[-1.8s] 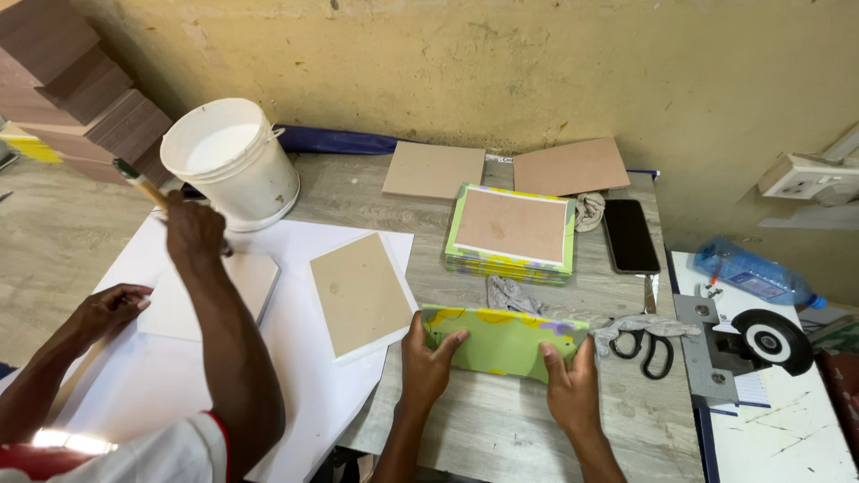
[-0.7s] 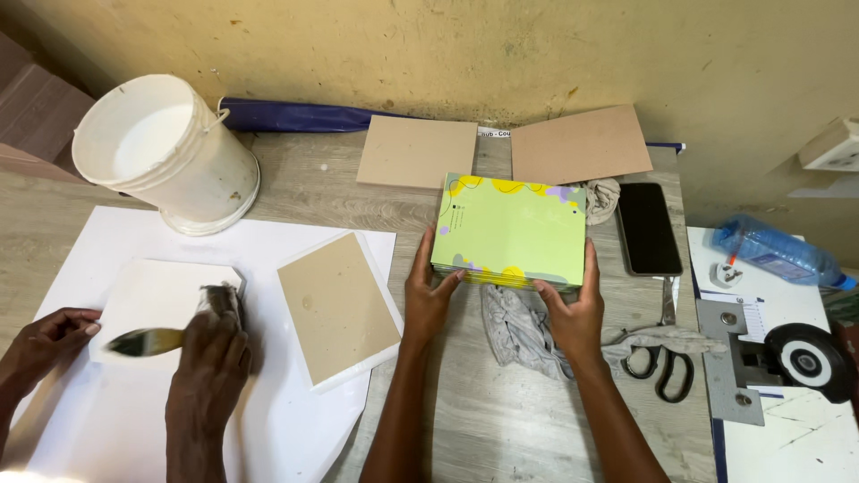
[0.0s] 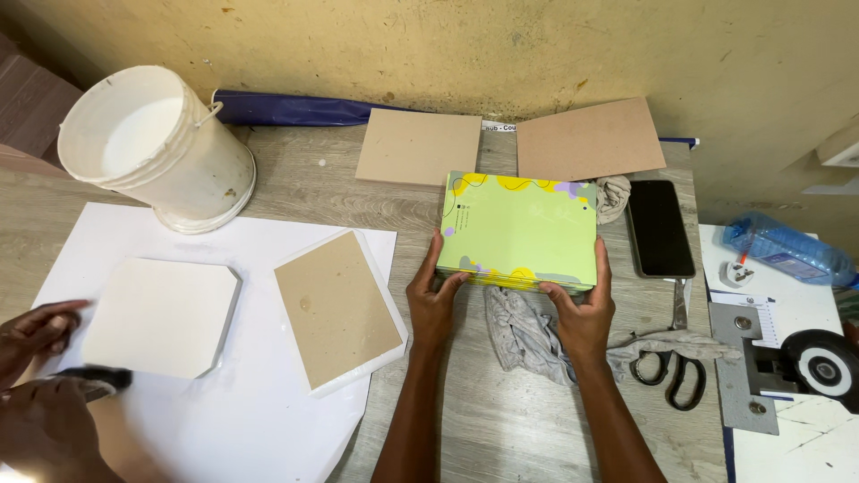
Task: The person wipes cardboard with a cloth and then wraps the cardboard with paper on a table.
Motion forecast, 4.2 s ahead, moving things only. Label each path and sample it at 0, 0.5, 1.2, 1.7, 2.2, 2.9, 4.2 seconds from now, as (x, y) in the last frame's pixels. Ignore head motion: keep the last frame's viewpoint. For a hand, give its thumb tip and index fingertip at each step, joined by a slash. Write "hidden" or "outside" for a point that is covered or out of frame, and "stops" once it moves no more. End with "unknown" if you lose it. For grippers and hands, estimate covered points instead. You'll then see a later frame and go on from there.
cardboard with white-edged wrapping paper: (338, 309) (338, 309) (338, 309) (338, 309) (365, 315) (513, 470) (486, 436)
left hand: (470, 273)/(437, 234) (475, 275)/(440, 234) (408, 316)/(389, 290) (267, 395)/(271, 380) (355, 347)/(345, 323) (418, 384)/(437, 365) (510, 414)/(525, 380)
right hand: (538, 287)/(603, 244) (545, 283)/(604, 243) (584, 285)/(631, 257) (592, 398)/(564, 389) (525, 422)/(518, 407) (556, 433)/(525, 409) (562, 360)/(548, 347)

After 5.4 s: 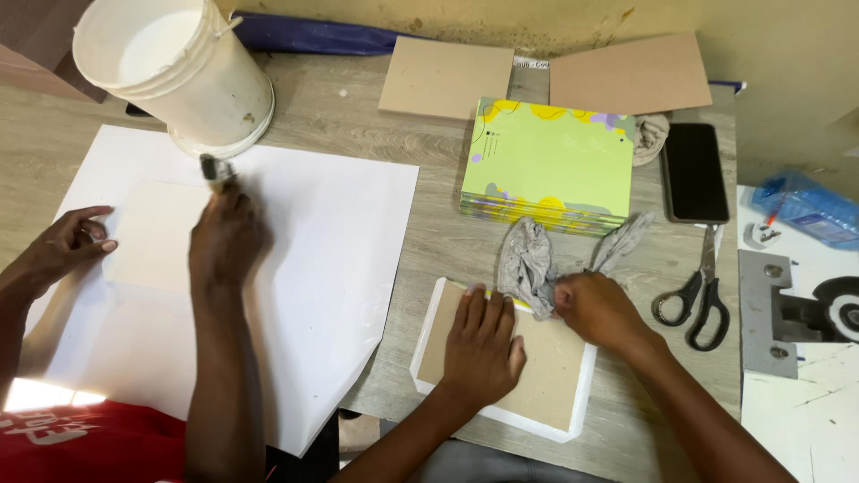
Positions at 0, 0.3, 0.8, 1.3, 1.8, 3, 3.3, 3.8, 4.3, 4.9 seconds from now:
cardboard with white-edged wrapping paper: (506, 360) (502, 358) (503, 359) (504, 359) (501, 360) (498, 399) (516, 395) (507, 353) (501, 362) (500, 362)
long grey cloth: (534, 266) (498, 251) (437, 238) (547, 281) (620, 257) (620, 257) (620, 257) (620, 257) (581, 275) (596, 289)
left hand: (520, 340)/(510, 301) (519, 336)/(496, 293) (504, 316)/(484, 314) (502, 326)/(483, 316) (485, 323)/(479, 322) (503, 352)/(534, 326) (472, 344)/(477, 318) (464, 305)/(473, 273) (523, 343)/(541, 329) (526, 345)/(531, 312)
right hand: (561, 307)/(566, 319) (534, 302)/(523, 308) (466, 274)/(461, 280) (602, 316)/(608, 332) (502, 284)/(497, 272) (537, 376)/(529, 313) (564, 364)/(562, 354) (542, 337)/(554, 303) (553, 308)/(542, 311) (584, 328)/(581, 346)

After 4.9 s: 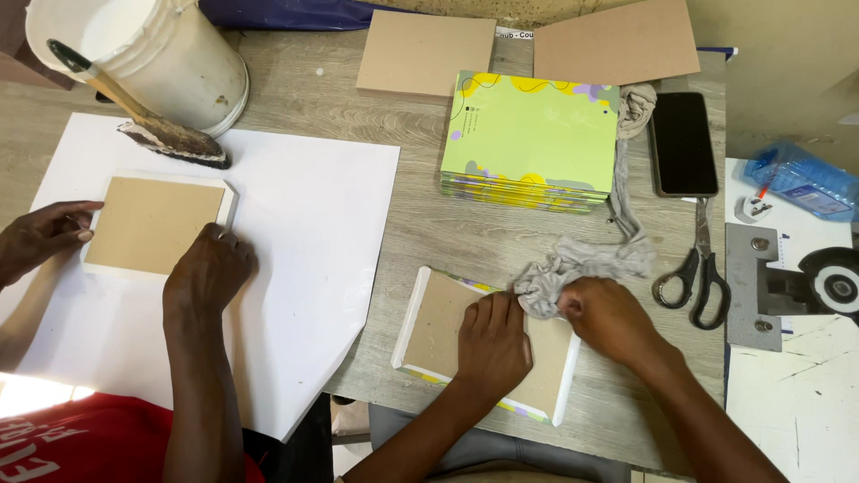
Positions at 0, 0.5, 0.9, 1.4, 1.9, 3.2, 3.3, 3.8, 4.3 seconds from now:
cardboard with white-edged wrapping paper: (486, 346) (487, 349) (487, 351) (484, 350) (489, 349) (495, 368) (498, 373) (557, 419) (586, 469)
long grey cloth: (580, 268) (591, 265) (557, 265) (553, 261) (487, 239) (618, 252) stops
left hand: (512, 328)/(516, 295) (517, 333)/(509, 301) (516, 333)/(497, 311) (512, 326)/(477, 295) (480, 309)/(468, 300) (450, 316)/(419, 287) (452, 320)/(418, 290) (477, 354)/(478, 365) (513, 399)/(515, 405)
right hand: (570, 308)/(567, 326) (592, 309)/(596, 319) (546, 308)/(548, 312) (531, 298)/(525, 312) (436, 264)/(431, 269) (441, 272)/(444, 284) (439, 279)/(450, 297) (475, 355)/(485, 362) (521, 394)/(513, 399)

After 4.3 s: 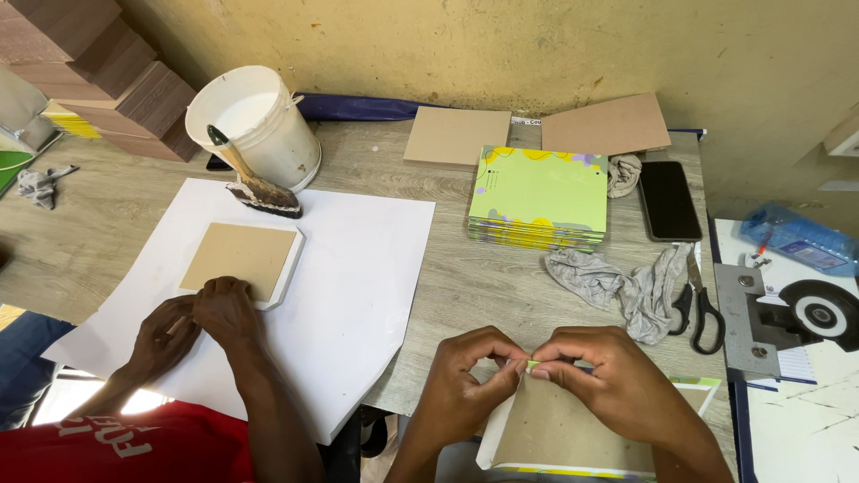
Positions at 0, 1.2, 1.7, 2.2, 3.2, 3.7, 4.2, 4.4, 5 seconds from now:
cardboard with white-edged wrapping paper: (584, 421) (568, 378) (520, 392) (491, 424) (491, 404) (486, 360) (511, 367) stops
left hand: (524, 363)/(526, 369) (500, 387)/(523, 371) (534, 352)/(519, 358) (540, 382)/(527, 380) (505, 338)/(504, 365) (437, 289)/(448, 309) (468, 295)/(470, 299) (489, 308)/(482, 286) (510, 310)/(517, 279)
right hand: (531, 368)/(526, 377) (636, 317)/(625, 314) (547, 361)/(534, 324) (546, 376)/(550, 379) (514, 345)/(523, 346) (577, 299)/(548, 317) (554, 298)/(545, 292) (558, 296)/(550, 290) (536, 337)/(534, 306)

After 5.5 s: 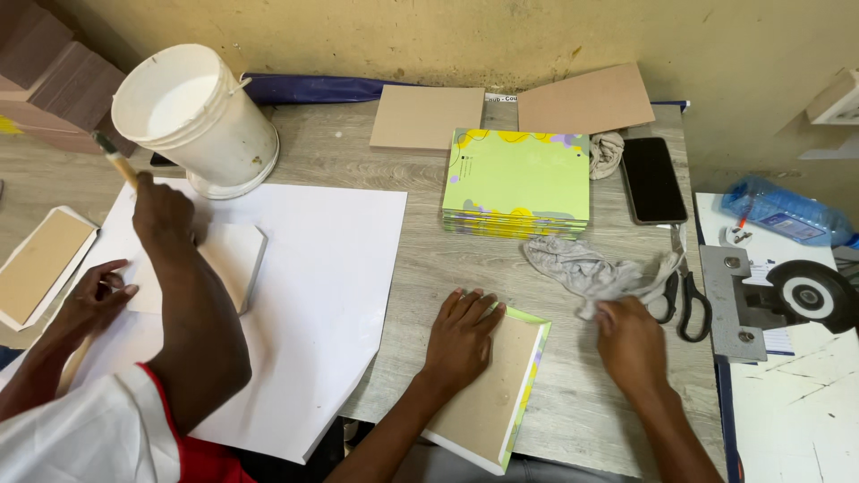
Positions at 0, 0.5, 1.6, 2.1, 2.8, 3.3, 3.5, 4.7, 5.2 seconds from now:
cardboard with white-edged wrapping paper: (486, 384) (489, 385) (488, 386) (484, 390) (512, 399) (515, 410) (479, 366) (502, 472) (504, 475)
long grey cloth: (597, 275) (492, 275) (498, 281) (575, 278) stops
left hand: (484, 330)/(504, 310) (482, 330)/(490, 326) (469, 335)/(483, 330) (456, 326)/(459, 292) (443, 310)/(440, 352) (434, 326)/(432, 371) (371, 318)/(394, 334) (537, 414)/(524, 421) (531, 419)/(535, 419)
right hand: (594, 319)/(594, 310) (511, 308)/(516, 314) (551, 328)/(552, 336) (558, 327)/(564, 309) (581, 292)/(597, 348) (580, 310)/(601, 360) (555, 345)/(522, 349) (550, 402)/(551, 421) (546, 403)/(552, 416)

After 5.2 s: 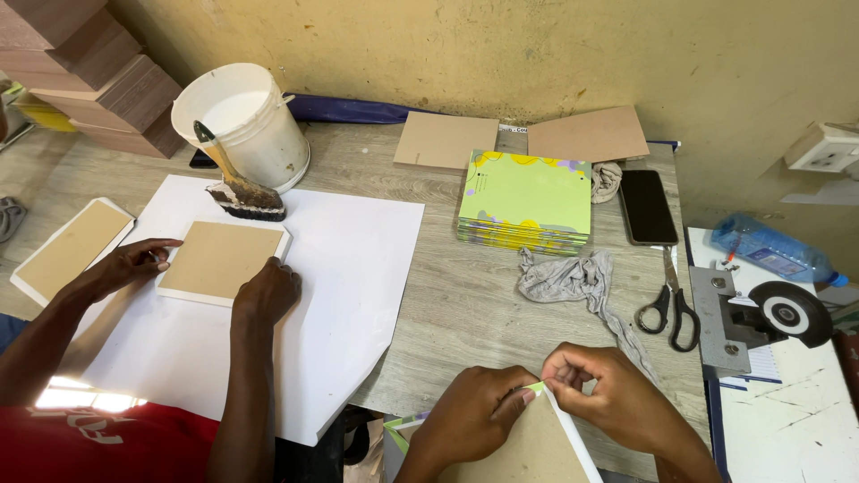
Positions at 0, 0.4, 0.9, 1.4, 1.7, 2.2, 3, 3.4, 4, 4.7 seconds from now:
cardboard with white-edged wrapping paper: (507, 445) (502, 444) (497, 444) (482, 388) (520, 390) (565, 436) (563, 445) (567, 442) (534, 388) (504, 382)
left hand: (534, 393)/(537, 397) (536, 390)/(531, 396) (513, 361)/(529, 381) (433, 309)/(414, 342) (452, 334)/(452, 357) (540, 371)/(538, 378) (556, 369)/(553, 379) (535, 354)/(557, 341) (474, 337)/(476, 364) (484, 326)/(489, 304)
right hand: (547, 384)/(552, 396) (552, 387)/(552, 390) (528, 384)/(507, 374) (548, 400)/(528, 380) (576, 350)/(583, 386) (543, 381)/(554, 403) (552, 385)/(572, 414) (567, 375)/(568, 400) (590, 323)/(575, 331) (556, 327)/(549, 320)

